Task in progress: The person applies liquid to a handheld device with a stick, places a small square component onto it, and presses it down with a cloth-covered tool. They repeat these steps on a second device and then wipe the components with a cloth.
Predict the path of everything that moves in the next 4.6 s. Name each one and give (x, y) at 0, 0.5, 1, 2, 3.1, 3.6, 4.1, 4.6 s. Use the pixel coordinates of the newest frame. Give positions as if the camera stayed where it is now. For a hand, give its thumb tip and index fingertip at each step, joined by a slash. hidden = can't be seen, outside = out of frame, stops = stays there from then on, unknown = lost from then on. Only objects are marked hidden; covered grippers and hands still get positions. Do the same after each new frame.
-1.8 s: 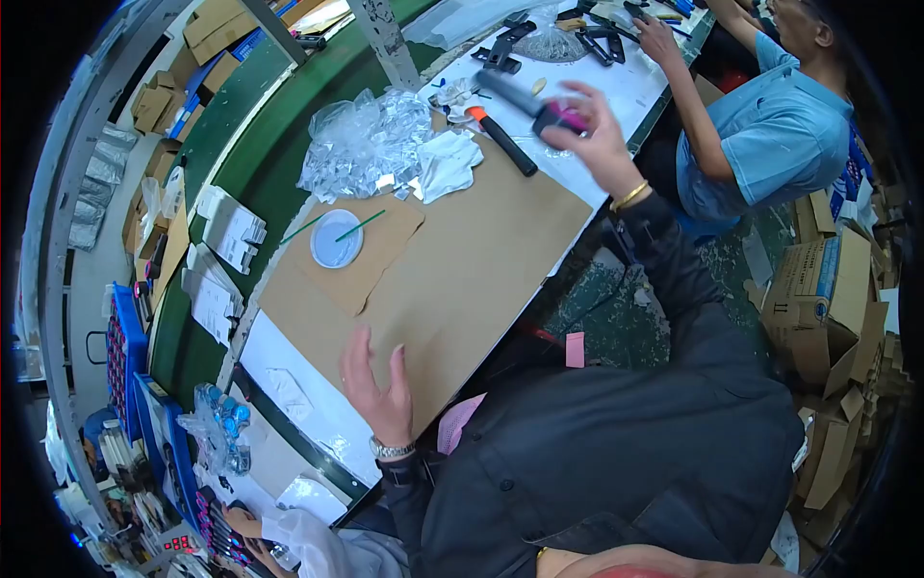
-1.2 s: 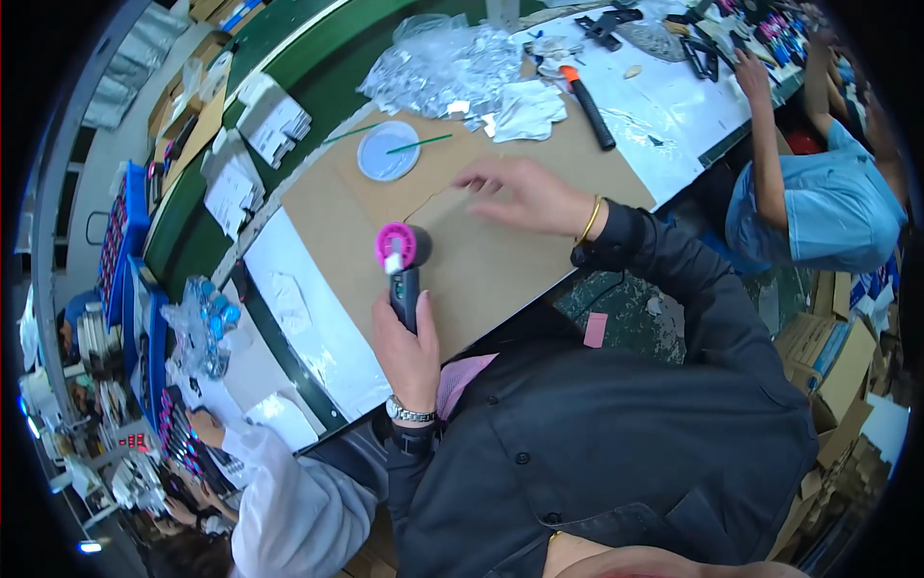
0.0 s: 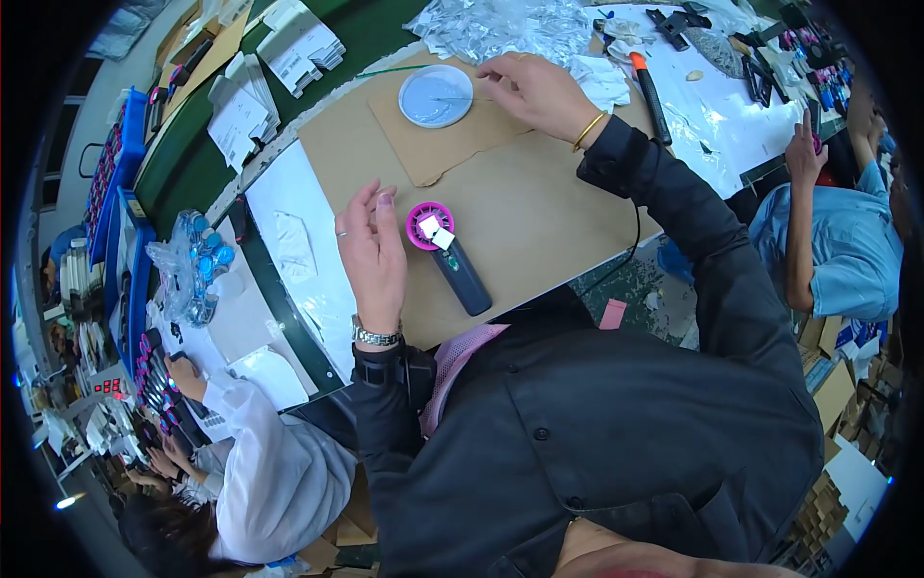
black handheld fan with pink head: (449, 257) (449, 256) (448, 255) (452, 258) (467, 246) (475, 235) stops
thin green applicator stick: (465, 98) (466, 83) (480, 89) (496, 98) (493, 91) (506, 88) (502, 75) (501, 87)
left hand: (390, 199)/(373, 181) (417, 228)/(399, 213) (422, 234)/(404, 218) (449, 247)/(423, 212) (461, 237)/(461, 221) (467, 232)/(470, 211) stops
right hand: (488, 83)/(482, 59) (482, 76)/(486, 71) (496, 83)/(503, 78) (512, 96)/(519, 88) (509, 88)/(514, 94) (519, 88)/(521, 92) (523, 74)/(520, 78) (513, 82)/(515, 87)

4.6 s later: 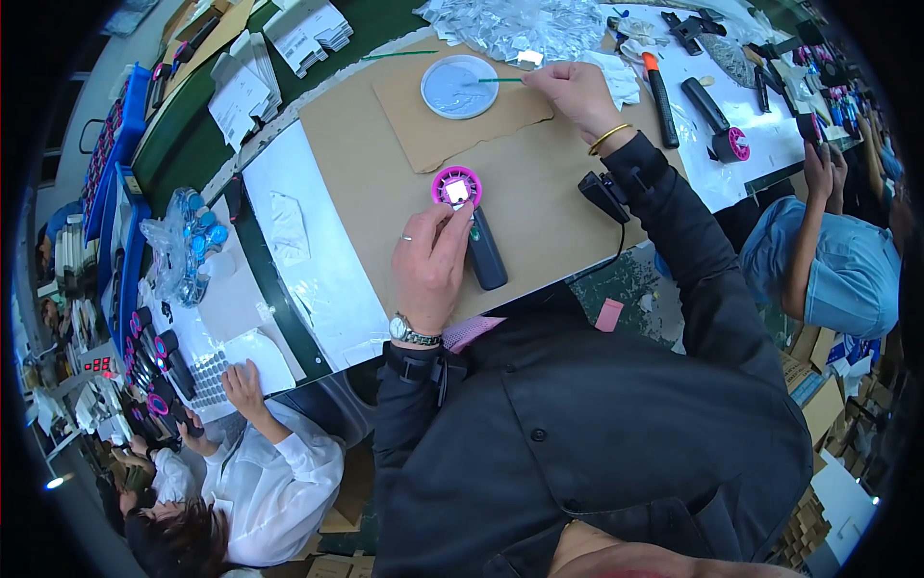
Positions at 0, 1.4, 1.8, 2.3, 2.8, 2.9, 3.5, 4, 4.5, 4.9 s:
thin green applicator stick: (508, 79) (519, 64) (524, 97) (513, 179) (503, 198) (500, 198) (499, 206) (504, 195) (506, 212) (512, 213)
right hand: (521, 75)/(522, 80) (544, 66)/(534, 66) (566, 99)/(548, 98) (544, 185)/(542, 173) (532, 207)/(525, 198) (531, 209)/(523, 198) (538, 220)/(520, 210) (538, 203)/(532, 192) (545, 218)/(533, 209) (552, 222)/(541, 215)

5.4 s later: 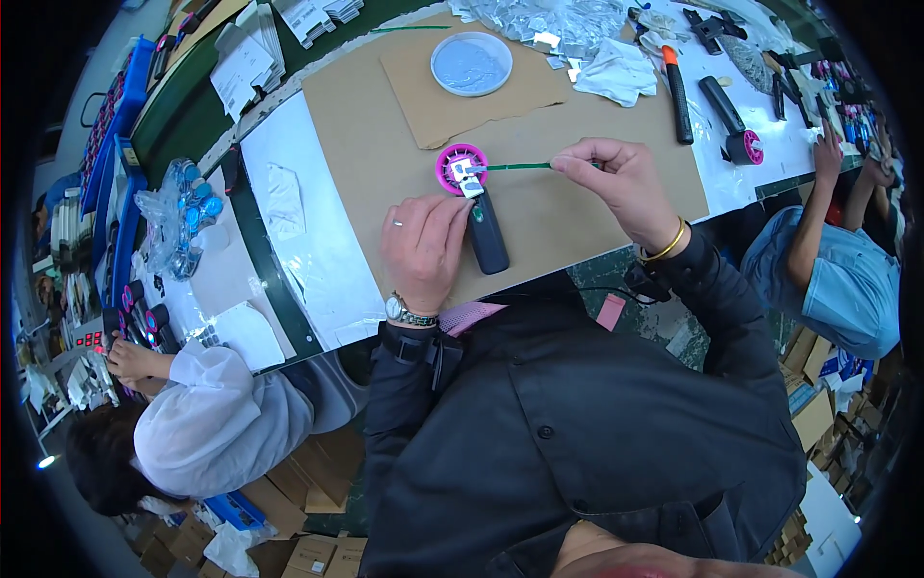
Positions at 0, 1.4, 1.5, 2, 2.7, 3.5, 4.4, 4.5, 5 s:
thin green applicator stick: (525, 166) (501, 83) stops
small silver square plate: hidden hidden hidden (577, 70) (461, 167) stops
right hand: (558, 167)/(552, 165) (625, 73)/(630, 64) (621, 64)/(624, 55) (583, 79)/(581, 70) (469, 161)/(463, 152) (469, 164)/(462, 155) (463, 163)/(467, 135) (463, 167)/(464, 137) (473, 170)/(476, 132)

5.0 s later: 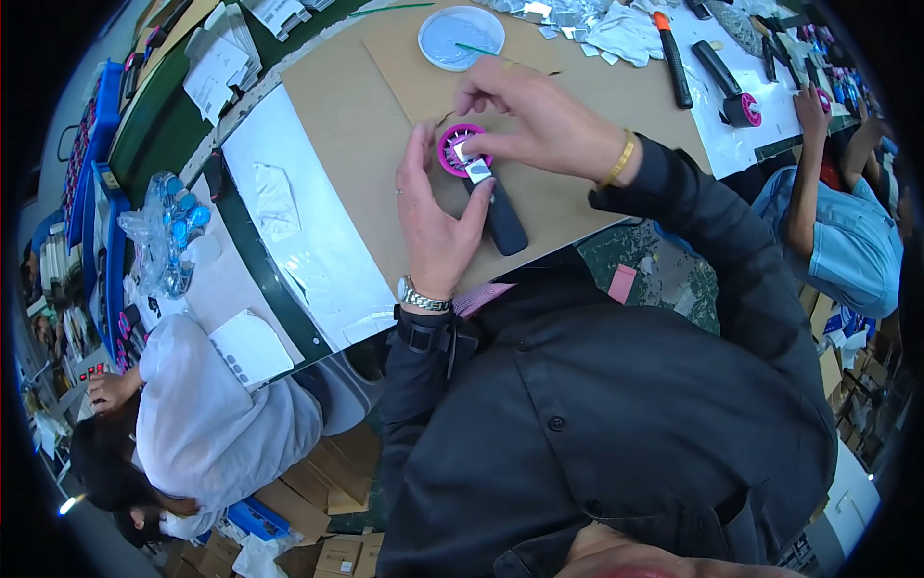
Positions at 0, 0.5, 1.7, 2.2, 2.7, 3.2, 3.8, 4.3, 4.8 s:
thin green applicator stick: (482, 51) (482, 51) (482, 51) (482, 51) (482, 51) (482, 51) (482, 51) (490, 39) (508, 43)
left hand: (483, 183)/(423, 126) (463, 181)/(433, 131) (463, 177)/(435, 129) (462, 176)/(436, 130) (457, 168)/(428, 130) (455, 152)/(439, 130) (463, 161)/(430, 131) (479, 177)/(443, 135) (474, 178)/(443, 138)
right hand: (475, 147)/(475, 107) (491, 171)/(488, 147) (480, 157)/(467, 136) (490, 180)/(462, 148) (520, 89)/(508, 58) (476, 147)/(480, 118) (508, 91)/(516, 56) (511, 46)/(519, 36) (528, 43)/(536, 35)

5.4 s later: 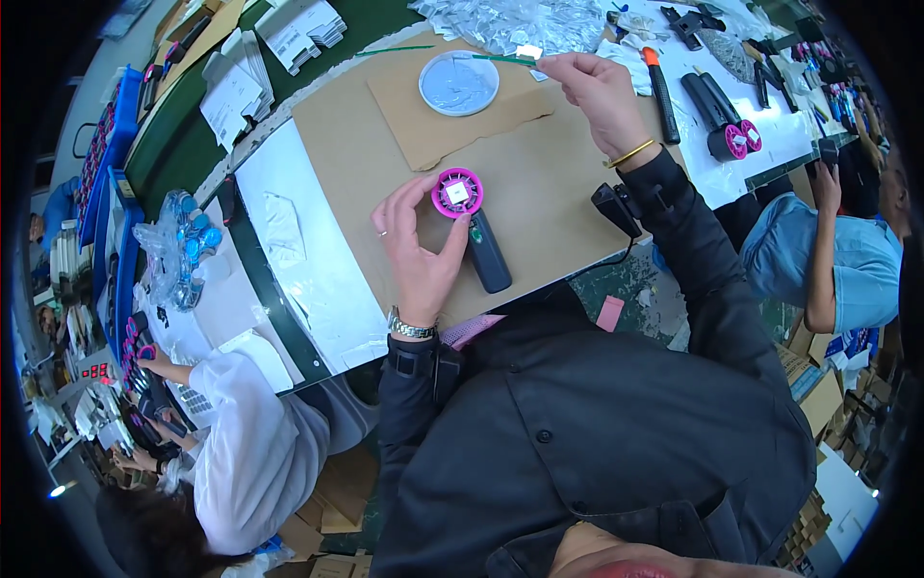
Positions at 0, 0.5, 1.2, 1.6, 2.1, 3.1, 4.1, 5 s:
thin green applicator stick: (508, 59) (499, 87) (512, 66) (505, 68) (502, 86) (506, 78) (514, 70) (519, 87)
right hand: (539, 65)/(536, 67) (518, 93)/(518, 83) (543, 73)/(538, 80) (536, 74)/(532, 77) (528, 95)/(530, 88) (538, 84)/(537, 81) (545, 75)/(537, 83) (562, 98)/(549, 102)

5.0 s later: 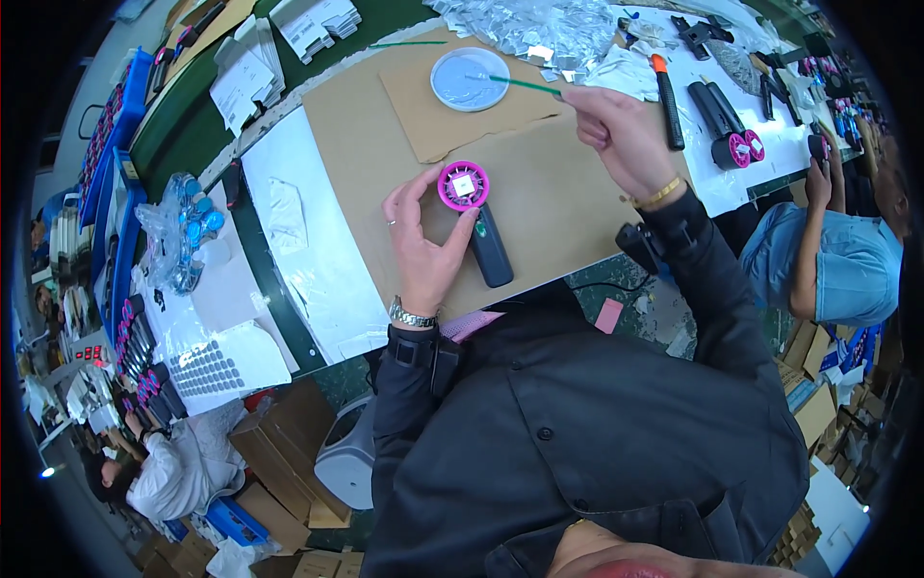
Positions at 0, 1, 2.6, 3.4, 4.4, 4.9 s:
thin green applicator stick: (530, 85) (502, 202) (509, 203) (531, 103) (526, 79) (528, 60)
right hand: (571, 99)/(558, 102) (552, 224)/(533, 215) (552, 219)/(544, 213) (563, 110)/(561, 113) (556, 75)/(548, 77) (565, 67)/(559, 74)

